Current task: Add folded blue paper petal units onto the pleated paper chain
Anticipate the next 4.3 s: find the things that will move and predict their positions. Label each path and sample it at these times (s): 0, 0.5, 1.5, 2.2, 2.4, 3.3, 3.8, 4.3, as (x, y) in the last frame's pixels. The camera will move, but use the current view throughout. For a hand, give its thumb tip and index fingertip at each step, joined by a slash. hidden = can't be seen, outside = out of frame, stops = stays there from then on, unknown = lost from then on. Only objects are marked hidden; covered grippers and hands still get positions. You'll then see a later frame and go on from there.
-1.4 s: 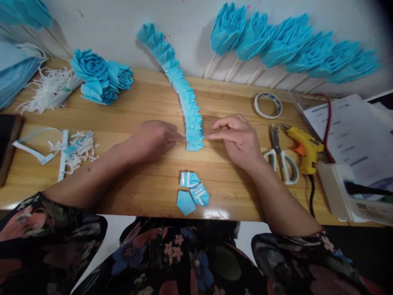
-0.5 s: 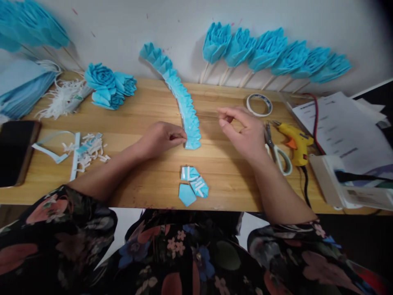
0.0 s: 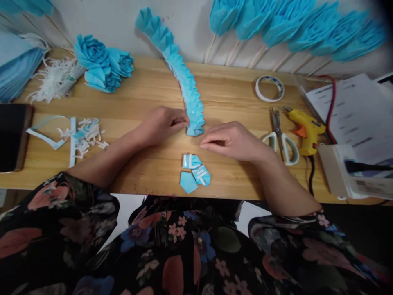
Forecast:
folded blue petal unit with tape strips: (191, 161) (191, 162) (199, 123) (198, 126) (204, 119) (215, 111) (221, 101) (212, 97)
left hand: (185, 124)/(185, 127) (187, 121)/(183, 123) (195, 124)/(186, 132) (194, 123)/(189, 130) (188, 110)/(187, 117) (172, 82)/(179, 79) (174, 74)/(174, 72) (216, 107)/(203, 114)
right hand: (202, 145)/(202, 150) (195, 157)/(196, 158) (208, 118)/(202, 114) (201, 128)/(204, 134) (208, 119)/(208, 126) (221, 110)/(215, 101) (227, 100)/(223, 91) (218, 100)/(213, 79)

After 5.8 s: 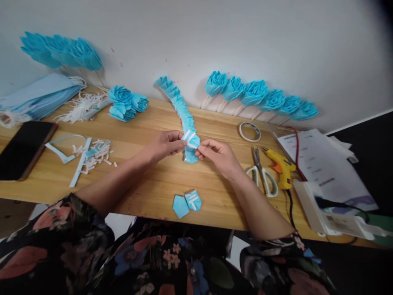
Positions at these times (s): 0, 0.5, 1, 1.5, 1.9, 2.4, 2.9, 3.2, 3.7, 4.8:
folded blue petal unit with tape strips: (192, 139) (194, 136) (198, 140) (198, 141) (198, 134) (195, 134) (196, 136) (195, 144) (195, 146) (196, 144)
left hand: (189, 144)/(181, 148) (188, 137)/(182, 138) (191, 148)/(191, 145) (189, 147)/(192, 148) (155, 132)/(157, 134) (113, 135)/(110, 122) (197, 136)/(194, 138) (199, 147)/(194, 147) (198, 145)/(192, 148) (195, 145)/(195, 144)

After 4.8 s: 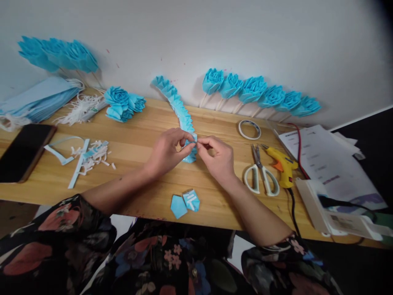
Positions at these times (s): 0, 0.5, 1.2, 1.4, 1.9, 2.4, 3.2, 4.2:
folded blue petal unit with tape strips: (193, 143) (193, 144) (197, 137) (201, 134) (198, 136) (192, 141) (190, 152) (190, 153)
small white tape backing strip: (194, 140) (194, 140) (190, 137) (178, 130) hidden hidden hidden hidden
left hand: (192, 144)/(192, 143) (190, 143)/(191, 144) (185, 140)/(186, 142) (171, 132)/(171, 135) (85, 143)/(84, 139) (190, 134)/(189, 137) (190, 147)/(185, 149) (191, 148)/(186, 151)
right hand: (199, 144)/(194, 146) (198, 145)/(192, 147) (203, 139)/(200, 141) (206, 136)/(204, 138) (203, 136)/(202, 138) (197, 142)/(197, 144) (194, 148)/(193, 151) (192, 148)/(193, 153)

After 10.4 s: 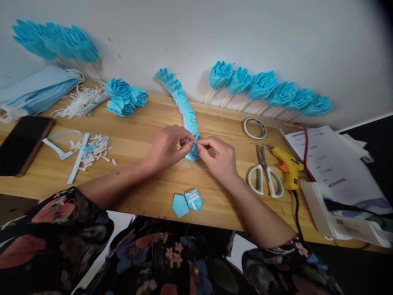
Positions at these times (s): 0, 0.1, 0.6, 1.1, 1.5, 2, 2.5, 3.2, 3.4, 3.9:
folded blue petal unit with tape strips: (194, 147) (194, 146) (196, 140) (190, 150) (190, 152) (202, 134) (192, 167) (191, 165) (192, 163) (192, 161)
left hand: (191, 143)/(192, 145) (191, 141)/(191, 143) (107, 141)/(104, 145) (147, 148)/(150, 138) (188, 151)/(183, 151) (188, 147)/(188, 148) (187, 151)/(185, 155) (185, 159)/(185, 162) (184, 158)/(184, 162) (184, 156)/(182, 160)
right hand: (199, 146)/(195, 148) (200, 144)/(197, 147) (204, 138)/(203, 142) (197, 145)/(195, 148) (196, 147)/(194, 148) (207, 137)/(208, 140) (199, 166)/(198, 169) (197, 163)/(196, 165) (197, 163)/(198, 161) (197, 161)/(200, 159)

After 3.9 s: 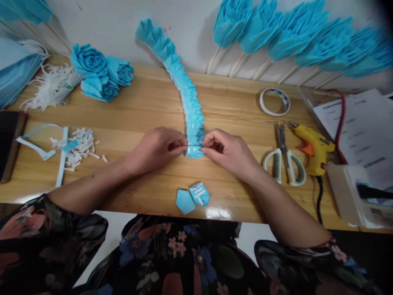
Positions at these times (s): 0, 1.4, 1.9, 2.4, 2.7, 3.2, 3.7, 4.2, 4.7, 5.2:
right hand: (201, 150)/(204, 147) (211, 147)/(197, 149) (212, 145)/(197, 148) (210, 145)/(195, 148) (214, 143)/(197, 148) (210, 144)/(194, 149) (218, 142)/(200, 147) (211, 143)/(197, 151) (211, 145)/(197, 151) (213, 146)/(197, 152)

